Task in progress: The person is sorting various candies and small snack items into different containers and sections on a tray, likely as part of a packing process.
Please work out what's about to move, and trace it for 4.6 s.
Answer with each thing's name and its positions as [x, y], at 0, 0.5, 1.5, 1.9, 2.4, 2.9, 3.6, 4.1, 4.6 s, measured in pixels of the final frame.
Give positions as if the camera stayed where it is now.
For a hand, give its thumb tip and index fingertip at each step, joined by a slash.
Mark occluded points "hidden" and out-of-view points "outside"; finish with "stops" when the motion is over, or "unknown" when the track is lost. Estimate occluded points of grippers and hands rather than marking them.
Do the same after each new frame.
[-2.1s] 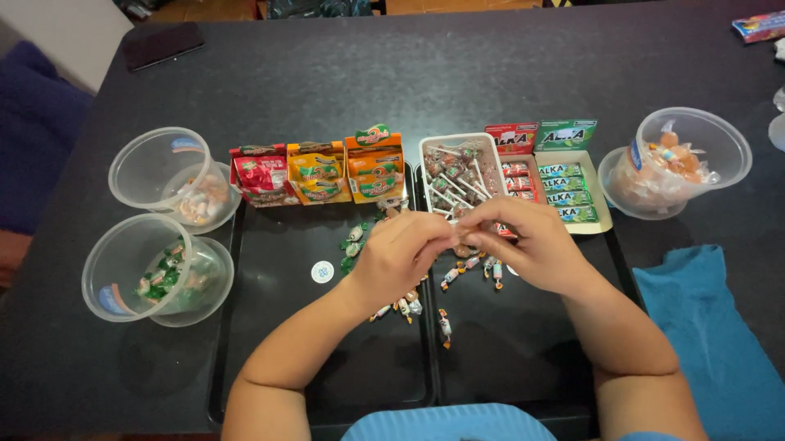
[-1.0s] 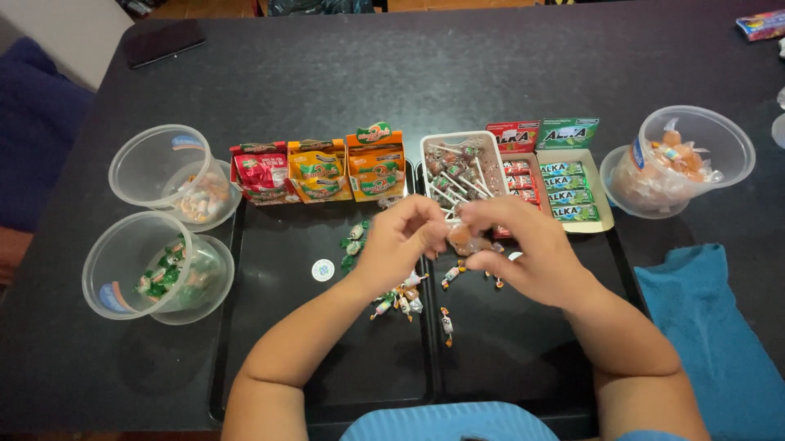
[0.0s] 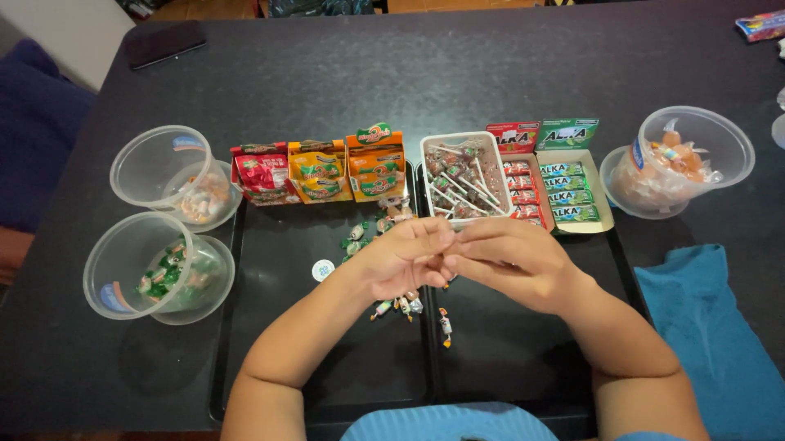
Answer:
orange candy in clear wrapper: [451, 249] [465, 242] [702, 115] hidden hidden hidden hidden hidden hidden
white and blue candy with orange wrapper ends: [451, 276] [451, 276] hidden hidden [466, 244] [459, 231] [450, 234] [455, 239] [464, 241]
left hand: [450, 234]/[447, 245] [465, 262]/[443, 280] [435, 303]/[459, 275] [447, 284]/[458, 274] [467, 250]/[478, 240] [449, 237]/[452, 229] [444, 221]/[458, 219] [451, 232]/[454, 225] [456, 270]/[454, 271]
right hand: [457, 249]/[451, 256] [466, 245]/[459, 228] [712, 123]/[721, 113] [693, 113]/[699, 106] [476, 238]/[470, 207] [472, 236]/[468, 223] [458, 242]/[455, 249] [467, 248]/[458, 252] [471, 242]/[463, 222]

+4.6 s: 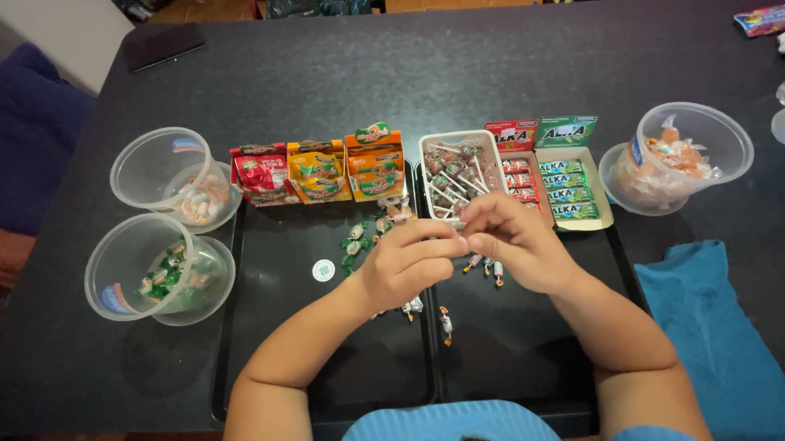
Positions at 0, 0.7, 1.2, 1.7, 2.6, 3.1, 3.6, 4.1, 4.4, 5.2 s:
white and blue candy with orange wrapper ends: [464, 238] [694, 120] [698, 133] [706, 155] stops
orange candy in clear wrapper: hidden hidden hidden [468, 252] [467, 255] [467, 244] [456, 248] [460, 255] [464, 259] [488, 217]
left hand: [455, 267]/[454, 268] [448, 303]/[472, 272] [452, 275]/[468, 262] [459, 268]/[464, 261] [473, 252]/[478, 247] [457, 245]/[460, 249] [451, 241]/[445, 234] [451, 241]/[462, 240] [463, 264]/[459, 229] [448, 234]/[442, 215]
right hand: [470, 240]/[463, 220] [715, 114]/[705, 109] [623, 119]/[634, 108] [559, 157]/[568, 140] [489, 240]/[484, 195] [472, 249]/[459, 232] [470, 250]/[463, 257] [471, 260]/[462, 264] [481, 255]/[473, 257] [499, 215]/[499, 206]

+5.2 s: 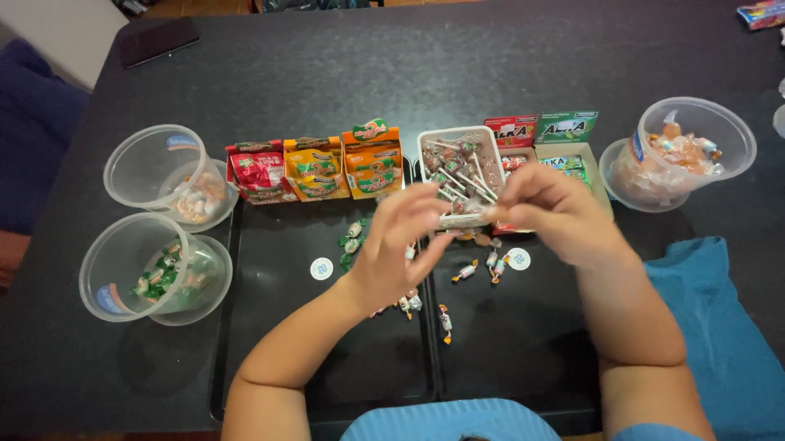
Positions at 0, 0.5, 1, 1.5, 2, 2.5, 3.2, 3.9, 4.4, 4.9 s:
orange candy in clear wrapper: [489, 214] [634, 109] [703, 108] hidden hidden hidden hidden hidden hidden hidden
left hand: [449, 232]/[443, 213] [431, 282]/[443, 268] [428, 283]/[443, 273] [429, 281]/[446, 272] [429, 283]/[445, 274] [428, 283]/[446, 273] [429, 284]/[443, 275] [437, 292]/[446, 276] stops
right hand: [501, 213]/[501, 203] [646, 104]/[652, 103] [725, 103]/[726, 98] [693, 129]/[705, 121] [654, 143]/[666, 142] [667, 146]/[664, 144] [694, 121]/[691, 125] [719, 167]/[702, 135] [717, 169]/[706, 149] [706, 170]/[700, 157]

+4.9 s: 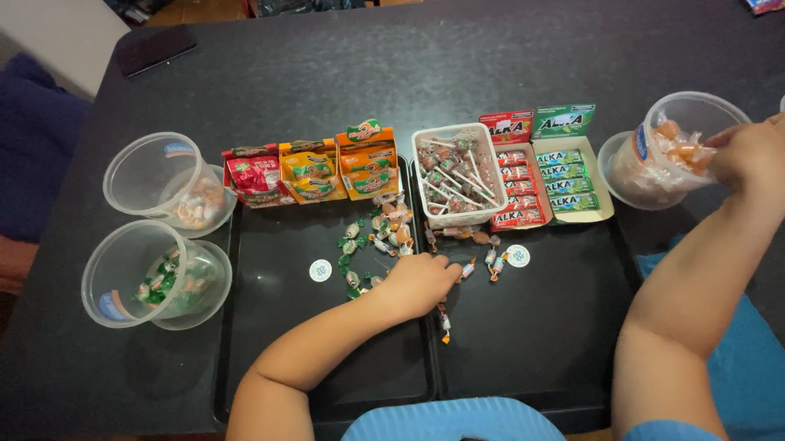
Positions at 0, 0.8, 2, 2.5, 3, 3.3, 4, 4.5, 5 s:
white and blue candy with orange wrapper ends: hidden hidden [506, 242] [499, 249] [492, 252] [504, 255] [505, 245] [486, 255] [469, 254]
pink and blue wrapped candy: hidden [564, 185] [460, 233] [456, 232] [461, 238] [459, 249] [449, 250] [352, 205] [193, 157]
left hand: [439, 293]/[449, 276] [478, 291]/[499, 233] [444, 236]/[446, 231] [438, 236]/[433, 235] [443, 237]/[438, 238] [448, 251]/[448, 249] [453, 248]/[450, 241] [339, 203]/[335, 201] [215, 165]/[219, 139]
right hand: [711, 161]/[705, 147] [596, 183]/[567, 184] [465, 236]/[460, 231] [459, 238]/[460, 231] [451, 252]/[453, 226] [467, 240]/[466, 256] [459, 239]/[451, 258] [448, 251]/[448, 236] [469, 262]/[448, 253]

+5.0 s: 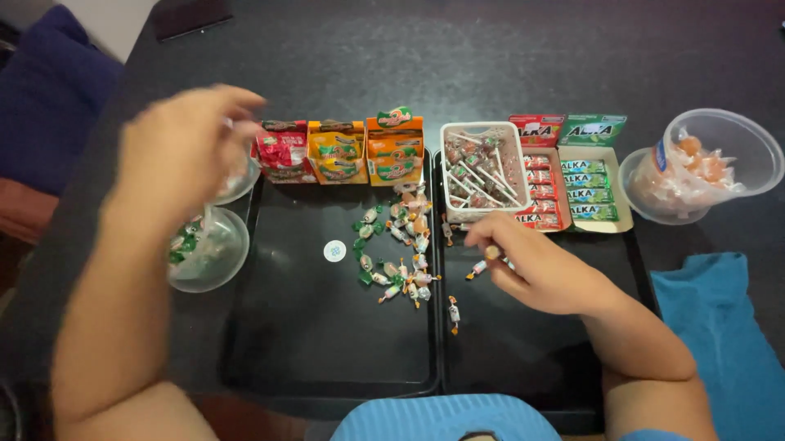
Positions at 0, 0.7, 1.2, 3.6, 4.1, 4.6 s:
white and blue candy with orange wrapper ends: [493, 254] [483, 269] [481, 264] hidden hidden hidden
left hand: [253, 137]/[259, 111] [476, 267]/[477, 266] [479, 261]/[468, 262] unknown
right hand: [492, 262]/[473, 251] [477, 284]/[476, 255] [479, 270]/[473, 259] [473, 285]/[475, 267] [461, 284]/[469, 265] [447, 331]/[472, 307]

